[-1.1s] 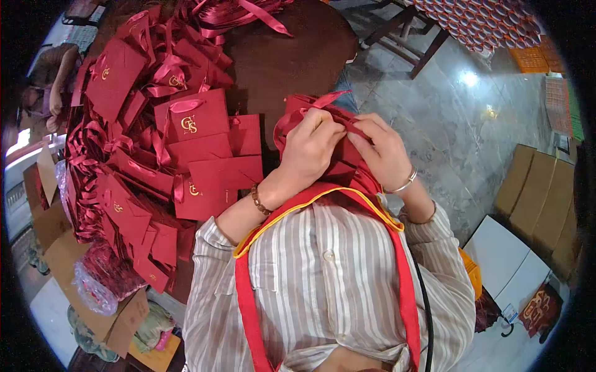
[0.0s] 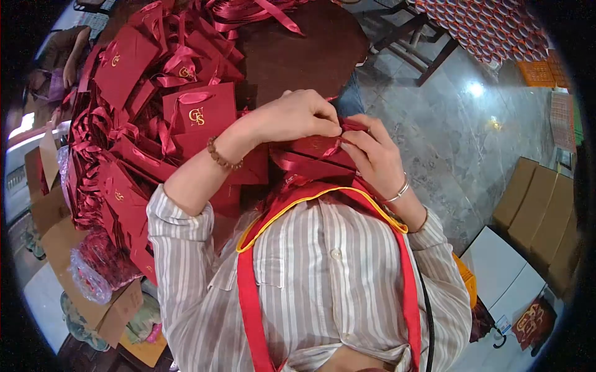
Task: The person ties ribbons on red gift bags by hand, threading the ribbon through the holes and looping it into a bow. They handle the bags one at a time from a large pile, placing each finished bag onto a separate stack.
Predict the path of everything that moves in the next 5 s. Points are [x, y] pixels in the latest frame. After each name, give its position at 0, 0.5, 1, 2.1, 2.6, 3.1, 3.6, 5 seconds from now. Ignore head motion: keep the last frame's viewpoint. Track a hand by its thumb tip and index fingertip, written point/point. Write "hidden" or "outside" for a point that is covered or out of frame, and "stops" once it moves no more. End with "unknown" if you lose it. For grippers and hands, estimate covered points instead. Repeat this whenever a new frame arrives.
red gift bag with ribbon: [319, 153] [313, 149] [315, 145] [312, 148] [312, 129] [312, 143] [314, 155] [307, 157]
red satin ribbon: [312, 158] [310, 138] [305, 131] [311, 131] [314, 110] [322, 122] [296, 164] [301, 152]
left hand: [336, 131]/[328, 128] [341, 92]/[336, 101] [317, 86]/[314, 100] [311, 106]/[325, 80] [295, 48]/[290, 26] [318, 110]/[334, 101] [276, 166]/[287, 168] [311, 137]/[323, 128]
right hand: [347, 146]/[348, 136] [344, 152]/[343, 142] [352, 145]/[349, 136] [341, 151]/[344, 140] [345, 149]/[351, 140] [337, 145]/[338, 123] [319, 184]/[315, 120] [332, 165]/[323, 125]

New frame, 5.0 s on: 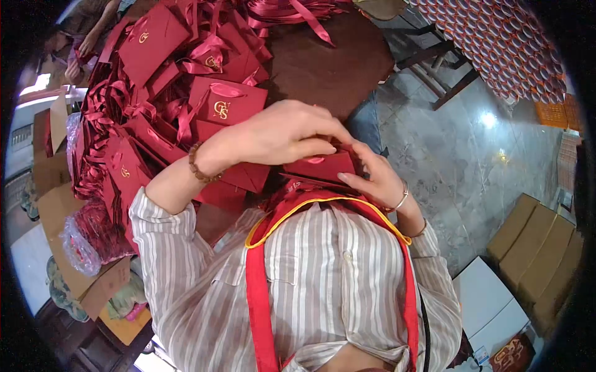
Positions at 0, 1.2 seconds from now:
red gift bag with ribbon: [321, 166] [316, 97]
red satin ribbon: [316, 160] [307, 84]
left hand: [329, 148]/[341, 141] [266, 83]/[273, 76]
right hand: [342, 177]/[340, 137] [345, 88]/[330, 71]

